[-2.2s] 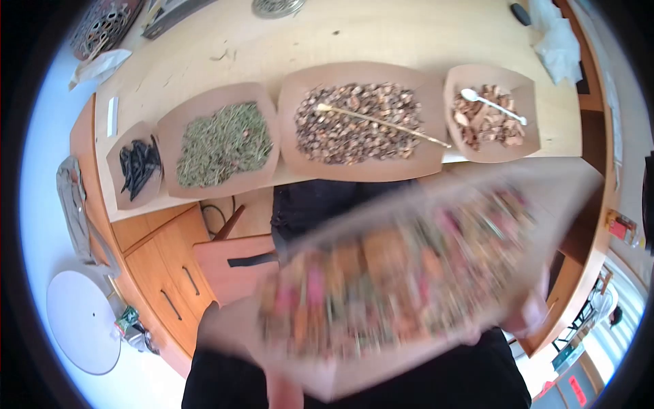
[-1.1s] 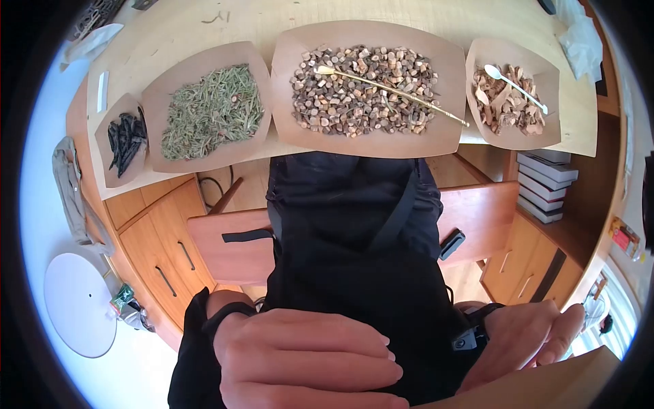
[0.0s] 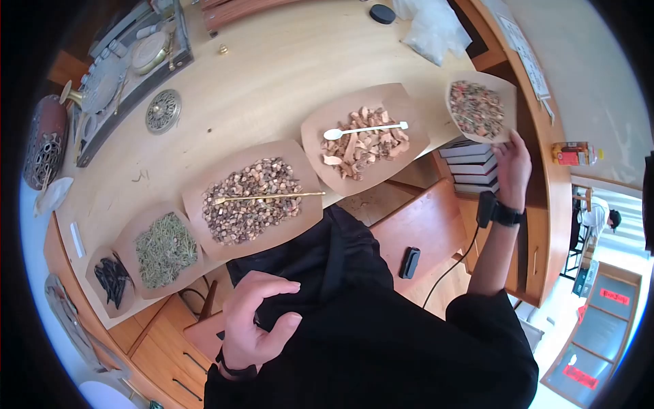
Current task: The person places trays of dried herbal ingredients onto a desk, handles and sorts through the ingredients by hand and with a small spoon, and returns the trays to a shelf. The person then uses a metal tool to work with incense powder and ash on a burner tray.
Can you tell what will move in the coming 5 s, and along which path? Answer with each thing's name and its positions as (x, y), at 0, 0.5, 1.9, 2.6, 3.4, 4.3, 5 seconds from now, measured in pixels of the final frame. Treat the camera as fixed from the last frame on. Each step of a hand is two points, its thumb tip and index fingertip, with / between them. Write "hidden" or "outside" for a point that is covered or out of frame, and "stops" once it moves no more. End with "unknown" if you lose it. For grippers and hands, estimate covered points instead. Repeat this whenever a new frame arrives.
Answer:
paper tray of mixed dried herbs and petals: (479, 107) (450, 105) stops
left hand: (297, 317)/(291, 287) (311, 305)/(304, 285) (295, 296)/(289, 285) (291, 294)/(285, 284) (289, 294)/(283, 284) unknown
right hand: (514, 134)/(504, 128) (459, 108)/(466, 90) (478, 97)/(466, 81) (463, 103)/(460, 87) (460, 101)/(458, 89) (470, 96)/(467, 85) (472, 98)/(468, 84)

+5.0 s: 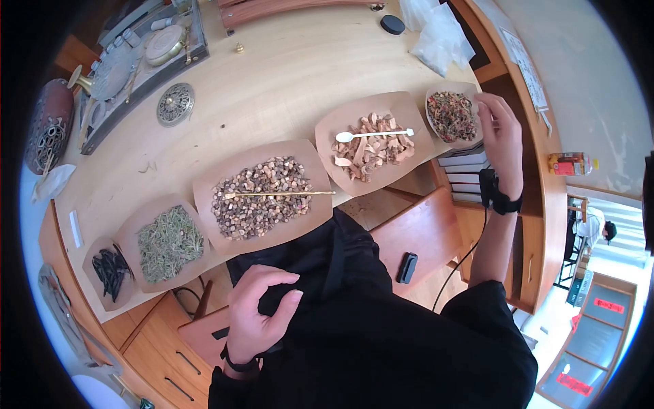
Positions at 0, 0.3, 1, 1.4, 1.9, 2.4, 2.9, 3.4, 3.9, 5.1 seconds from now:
long thin brass spoon: (279, 193) (279, 193) (279, 193) (279, 193) (275, 191) (275, 190) (197, 247) (192, 241) (205, 258) (213, 246)
left hand: (297, 292)/(293, 279) (290, 296)/(282, 284) (134, 297)/(127, 286) (143, 304)/(125, 290) (214, 275)/(160, 242) (201, 286)/(150, 260) (201, 290)/(154, 266) (185, 288)/(170, 282) (178, 289)/(171, 284) (209, 282)/(163, 253)
right hand: (474, 109)/(472, 96) (394, 177)/(389, 165) (357, 204)/(339, 196) (341, 212)/(328, 198) (310, 196)/(306, 186) (299, 204)/(296, 197) (214, 257)/(200, 257) (201, 255)/(188, 255) (213, 265)/(199, 263) (230, 269)/(213, 263)

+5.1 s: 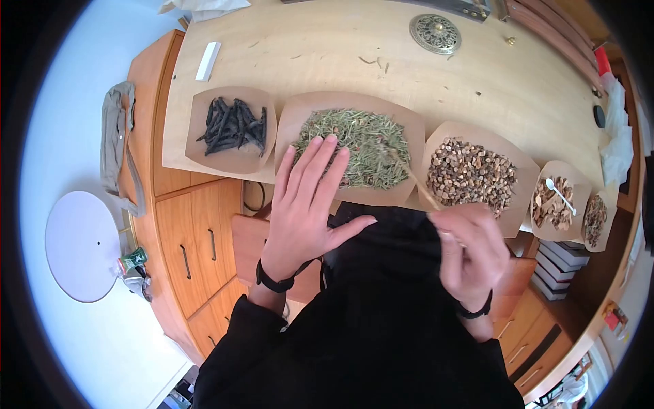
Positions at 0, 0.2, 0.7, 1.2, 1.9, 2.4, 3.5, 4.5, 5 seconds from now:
long thin brass spoon: (425, 192) (414, 201) (401, 221) (420, 195) (471, 215) (487, 214) (494, 219) stops
left hand: (367, 214)/(349, 155) (365, 213)/(343, 154) (346, 201)/(319, 152) (369, 215)/(345, 154) (385, 221)/(341, 134) (393, 209)/(326, 131) (389, 208)/(347, 131) (411, 246)/(390, 152) (402, 221)/(351, 132)
right hand: (437, 228)/(438, 214) (422, 242)/(425, 225) (414, 250)/(414, 237) (434, 223)/(433, 210) (486, 246)/(485, 236) (504, 252)/(502, 243) (509, 254)/(507, 246) (515, 254)/(513, 244) (512, 252)/(512, 243)

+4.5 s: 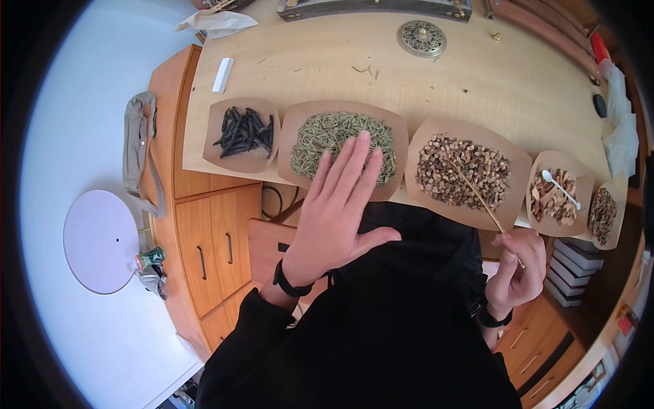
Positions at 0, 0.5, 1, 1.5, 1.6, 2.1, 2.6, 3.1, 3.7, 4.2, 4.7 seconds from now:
long thin brass spoon: (487, 210) (487, 208) (528, 218) (496, 231) (489, 235) (494, 226) (579, 260) (545, 246) (508, 222) (508, 228) (514, 225)
left hand: (400, 237)/(375, 148) (391, 213)/(342, 133) (448, 260)/(428, 161) (458, 254)/(442, 176) (448, 250)/(435, 182) (430, 229)/(436, 193) (443, 239)/(457, 209) (422, 227)/(439, 203) (375, 198)/(334, 134) (342, 161)/(322, 132) (335, 130)/(335, 120)
right hand: (506, 244)/(503, 235) (504, 243)/(502, 234) (536, 244)/(533, 235) (500, 255)/(502, 247) (498, 256)/(500, 249) (500, 243)/(500, 234) (581, 282)/(579, 269) (554, 281)/(551, 265) (524, 264)/(520, 247) (526, 267)/(522, 251) (531, 268)/(528, 251)

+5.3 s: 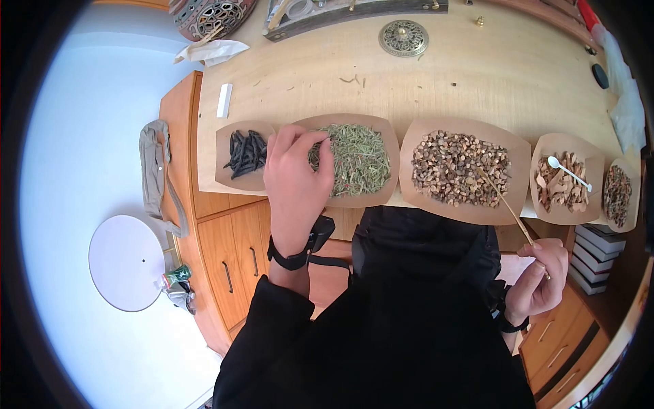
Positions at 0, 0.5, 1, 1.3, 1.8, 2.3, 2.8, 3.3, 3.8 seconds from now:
long thin brass spoon: (516, 218) (514, 218) (483, 227) (457, 219) (413, 202) (376, 194) (379, 217) (413, 186) (461, 181)
left hand: (322, 144)/(321, 137) (320, 141)/(318, 136) (332, 181)/(335, 177) (319, 183)/(320, 172) (336, 187)/(327, 164) (330, 185)/(318, 159) (307, 178)/(302, 156) (337, 187)/(334, 148) (340, 180)/(343, 152)
right hand: (536, 260)/(533, 243) (534, 261)/(530, 244) (503, 266)/(502, 248) (475, 256)/(472, 240) (430, 226)/(426, 212) (388, 212)/(381, 198) (395, 228)/(386, 216) (435, 212)/(429, 200) (487, 212)/(481, 202)

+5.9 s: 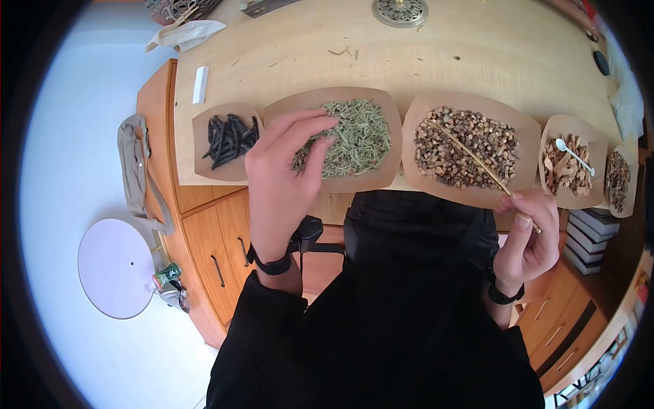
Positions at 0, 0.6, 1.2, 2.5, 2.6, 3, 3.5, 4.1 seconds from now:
long thin brass spoon: hidden (488, 173) (495, 172) (503, 177) stops
left hand: (328, 139)/(332, 123) (352, 171)/(360, 121) (342, 150)/(347, 130) (369, 159)/(375, 121) (369, 158)/(374, 123) (370, 157)/(374, 135) (349, 149)/(357, 129) (346, 150)/(355, 129)

